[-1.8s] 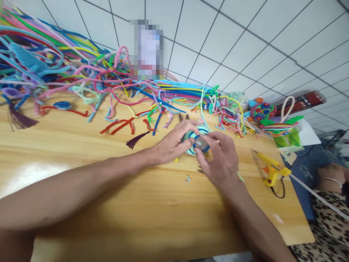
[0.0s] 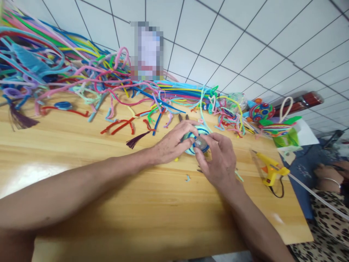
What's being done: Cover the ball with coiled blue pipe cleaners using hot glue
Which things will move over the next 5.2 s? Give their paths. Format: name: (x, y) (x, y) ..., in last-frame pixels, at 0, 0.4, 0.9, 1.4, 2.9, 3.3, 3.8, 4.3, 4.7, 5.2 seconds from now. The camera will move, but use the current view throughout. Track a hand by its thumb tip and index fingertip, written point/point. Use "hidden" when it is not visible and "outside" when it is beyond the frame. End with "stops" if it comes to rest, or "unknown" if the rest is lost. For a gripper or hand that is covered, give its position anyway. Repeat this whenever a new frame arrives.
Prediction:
left hand: (193, 140)/(198, 139) (194, 136)/(197, 138) (193, 136)/(196, 137) (195, 137)/(196, 136) (194, 144)/(205, 127) (195, 142)/(201, 131) (193, 142)/(201, 132) (194, 144)/(203, 130) (194, 142)/(204, 130) (194, 140)/(200, 130)

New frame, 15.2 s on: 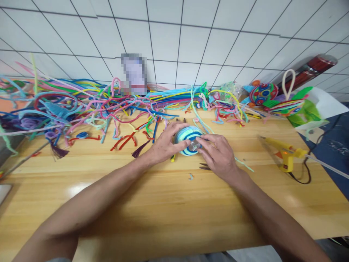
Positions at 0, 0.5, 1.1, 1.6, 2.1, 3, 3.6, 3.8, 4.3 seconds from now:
yellow hot glue gun: (287, 152) (287, 152) (287, 152) (287, 152) (287, 152) (287, 152) (287, 152) (287, 151) (265, 156)
right hand: (200, 148)/(195, 137) (201, 149)/(195, 139) (199, 150)/(196, 138) (198, 150)/(194, 138) (197, 150)/(194, 138) (199, 150)/(200, 136) (261, 164)/(264, 169) (276, 158)/(284, 161) (252, 158)/(252, 150)

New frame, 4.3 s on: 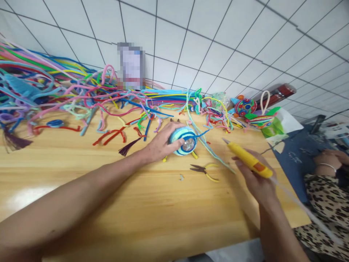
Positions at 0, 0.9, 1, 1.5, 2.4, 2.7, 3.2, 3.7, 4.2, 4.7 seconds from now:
yellow hot glue gun: (248, 159) (204, 159) (205, 160) (206, 160) (204, 161) (205, 161) (204, 163) (205, 161) stops
right hand: (237, 161)/(237, 154) (210, 162)/(204, 148) (210, 163)/(204, 149) (211, 162)/(205, 152) (209, 163)/(203, 152) (209, 162)/(204, 153) (210, 164)/(204, 153) (209, 163)/(203, 154) (209, 162)/(205, 156) (209, 162)/(206, 157)

